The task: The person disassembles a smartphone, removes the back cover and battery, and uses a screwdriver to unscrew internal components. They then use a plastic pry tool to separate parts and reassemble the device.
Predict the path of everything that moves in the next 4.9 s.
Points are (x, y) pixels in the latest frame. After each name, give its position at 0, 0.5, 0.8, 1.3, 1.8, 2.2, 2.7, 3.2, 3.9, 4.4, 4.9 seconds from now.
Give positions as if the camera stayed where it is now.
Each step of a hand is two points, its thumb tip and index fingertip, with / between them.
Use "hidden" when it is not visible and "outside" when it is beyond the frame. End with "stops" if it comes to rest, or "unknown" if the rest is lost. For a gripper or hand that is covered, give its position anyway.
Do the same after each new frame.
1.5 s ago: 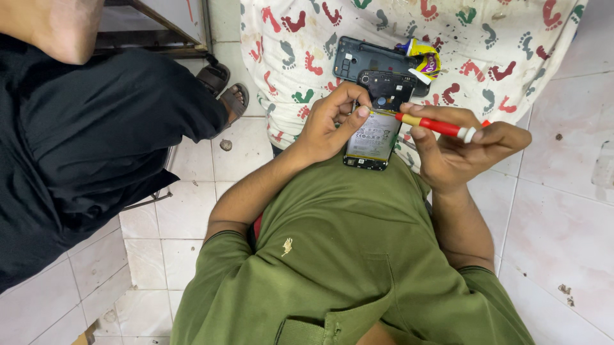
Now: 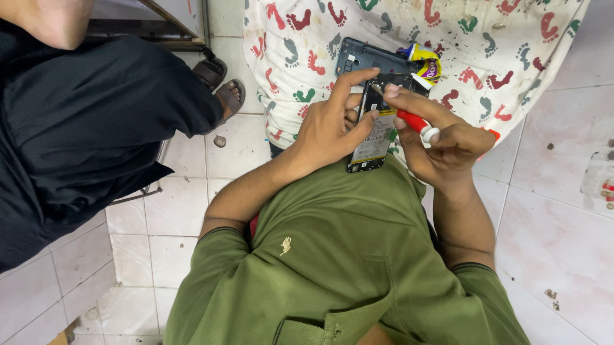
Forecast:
red and yellow screwdriver: (409, 117) (401, 101) (400, 98) (410, 105) (401, 109) (408, 99) (439, 99) (439, 104) (440, 118) (432, 120) (449, 114)
left hand: (372, 117)/(368, 68) (370, 116)/(367, 68) (368, 116)/(365, 71) (369, 116)/(367, 71) (368, 116)/(364, 71) (369, 112)/(366, 69) (368, 116)/(375, 101) (371, 115)/(369, 107) (365, 110)/(367, 106) (368, 108)/(369, 103) (376, 111)/(368, 61)
right hand: (395, 115)/(445, 128) (384, 106)/(435, 111) (384, 100)/(438, 104) (388, 100)/(448, 116) (385, 104)/(439, 118) (396, 100)/(448, 106) (433, 95)/(483, 92) (431, 101)/(479, 101) (430, 120)/(488, 119) (422, 117)/(478, 124) (431, 116)/(491, 131)

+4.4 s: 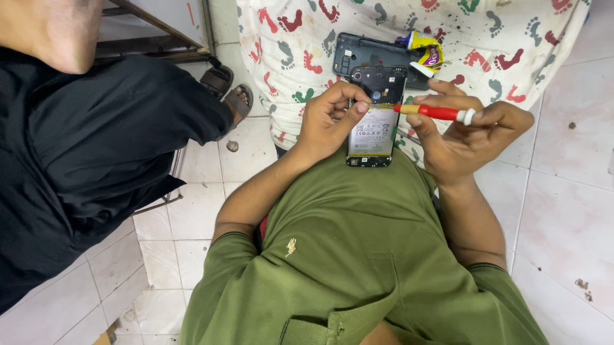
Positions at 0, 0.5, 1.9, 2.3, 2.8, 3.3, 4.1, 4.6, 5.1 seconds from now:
red and yellow screwdriver: (429, 112) (446, 105) (411, 93) (409, 92) (436, 86) (439, 97) (429, 113) (442, 98) (437, 100)
left hand: (365, 105)/(366, 100) (372, 107)/(359, 59) (369, 112)/(361, 69) (368, 112)/(360, 69) (368, 104)/(373, 78) (371, 112)/(371, 104) (364, 106)/(362, 103) (372, 112)/(371, 73) (367, 111)/(370, 79)
right hand: (418, 110)/(477, 112) (427, 108)/(491, 119) (389, 98)/(445, 99) (387, 93)/(442, 101) (425, 88)/(485, 84) (427, 95)/(489, 88) (415, 114)/(473, 115) (422, 97)/(487, 109) (409, 99)/(475, 109)

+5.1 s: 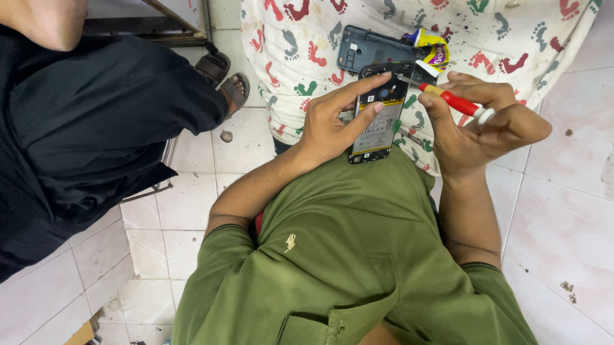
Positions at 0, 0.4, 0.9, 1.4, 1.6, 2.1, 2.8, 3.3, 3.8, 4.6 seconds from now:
red and yellow screwdriver: (451, 100) (435, 89) (428, 85) (435, 81) (453, 75) (438, 89) (445, 97) (457, 96) (444, 96) (428, 108)
left hand: (376, 106)/(382, 73) (375, 104)/(380, 72) (373, 100)/(379, 67) (370, 97)/(376, 66) (371, 96)/(378, 66) (375, 97)/(377, 86) (371, 99)/(372, 93) (379, 105)/(382, 72) (376, 96)/(378, 66) (373, 96)/(382, 71)
right hand: (422, 97)/(490, 111) (419, 93)/(476, 100) (411, 84)/(463, 94) (417, 86)/(468, 95) (442, 78)/(497, 80) (435, 91)/(483, 89) (440, 99)/(495, 97) (443, 96)/(506, 103) (427, 98)/(486, 104) (405, 102)/(460, 115)

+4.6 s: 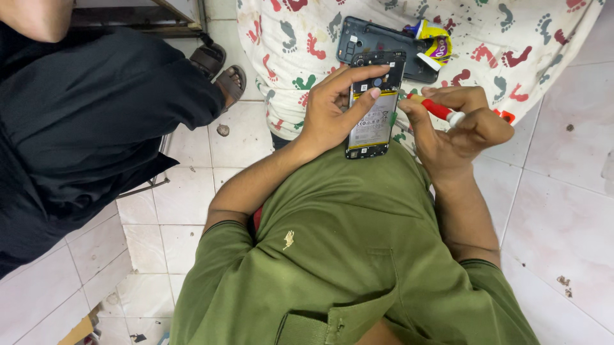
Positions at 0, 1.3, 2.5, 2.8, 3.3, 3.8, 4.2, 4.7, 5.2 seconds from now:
red and yellow screwdriver: (432, 106) (462, 94) (465, 103) (457, 105) (464, 92) (459, 90) (448, 89) (447, 85) (442, 85)
left hand: (375, 93)/(385, 68) (390, 109)/(393, 94) (383, 107)/(391, 81) (381, 107)/(389, 74) (382, 108)/(391, 77) (382, 108)/(392, 78) stops
right hand: (408, 99)/(464, 114) (450, 86)/(507, 92) (447, 100)/(514, 110) (438, 104)/(502, 114) (449, 89)/(507, 106) (445, 87)/(501, 104) (436, 90)/(484, 104) (429, 84)/(486, 87) (426, 86)/(481, 88)

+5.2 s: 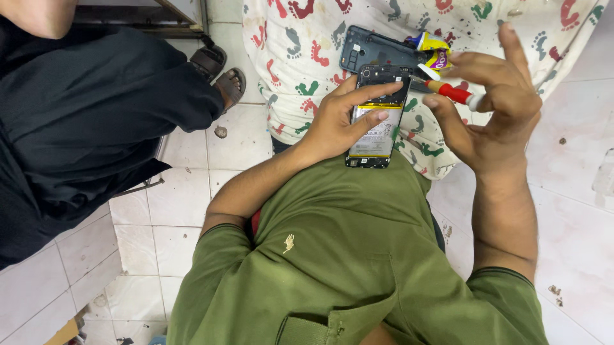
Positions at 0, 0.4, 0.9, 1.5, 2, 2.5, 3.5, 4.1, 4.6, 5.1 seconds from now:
red and yellow screwdriver: (448, 91) (442, 88) (482, 86) (447, 101) (450, 119) (445, 126) (460, 96) (448, 87) (442, 93) (449, 73)
left hand: (385, 116)/(397, 87) (385, 116)/(399, 88) (384, 110)/(394, 88) (386, 111)/(385, 104) (379, 102)/(380, 102) (379, 103)/(381, 104) (380, 113)/(390, 72) (381, 118)/(392, 77) (388, 122)/(393, 69) (384, 113)/(385, 61)
right hand: (432, 92)/(488, 95) (433, 93)/(478, 97) (460, 86)/(528, 89) (440, 104)/(492, 95) (441, 120)/(493, 126) (435, 126)/(488, 137) (442, 96)/(506, 113) (433, 89)/(496, 93) (427, 93)/(488, 97) (436, 81)/(492, 84)

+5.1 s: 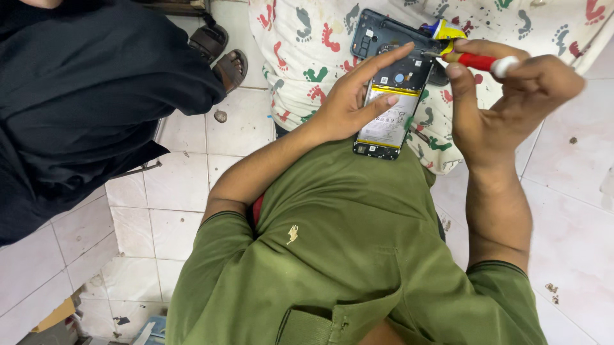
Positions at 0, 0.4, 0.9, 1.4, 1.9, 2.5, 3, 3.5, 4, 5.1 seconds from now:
opened smartphone with exposed battery: (392, 103) (345, 61) (329, 43) (333, 44) (363, 58) (353, 54) (353, 54) (357, 59) (359, 68) (345, 72)
red and yellow screwdriver: (470, 60) (396, 101) (403, 109) (403, 109) hidden hidden hidden hidden hidden hidden
light blue plastic strip tool: hidden hidden hidden hidden (362, 81) (350, 86) (350, 91) (349, 97) (390, 108) (382, 83)
left hand: (396, 101)/(400, 44) (345, 47)/(348, 21) (309, 29)/(349, 14) (305, 28)/(347, 11) (321, 32)/(380, 25) (343, 47)/(361, 23) (348, 51)/(356, 21) (338, 45)/(372, 29) (321, 42)/(378, 33) (365, 79)/(371, 47)
right hand: (455, 68)/(517, 73) (400, 111)/(394, 86) (407, 38)/(403, 21) (430, 16)/(428, 10) (370, 130)/(362, 119) (360, 125)/(354, 113) (356, 129)/(349, 108) (374, 114)/(366, 108) (398, 104)/(420, 73) (393, 94)/(403, 85)

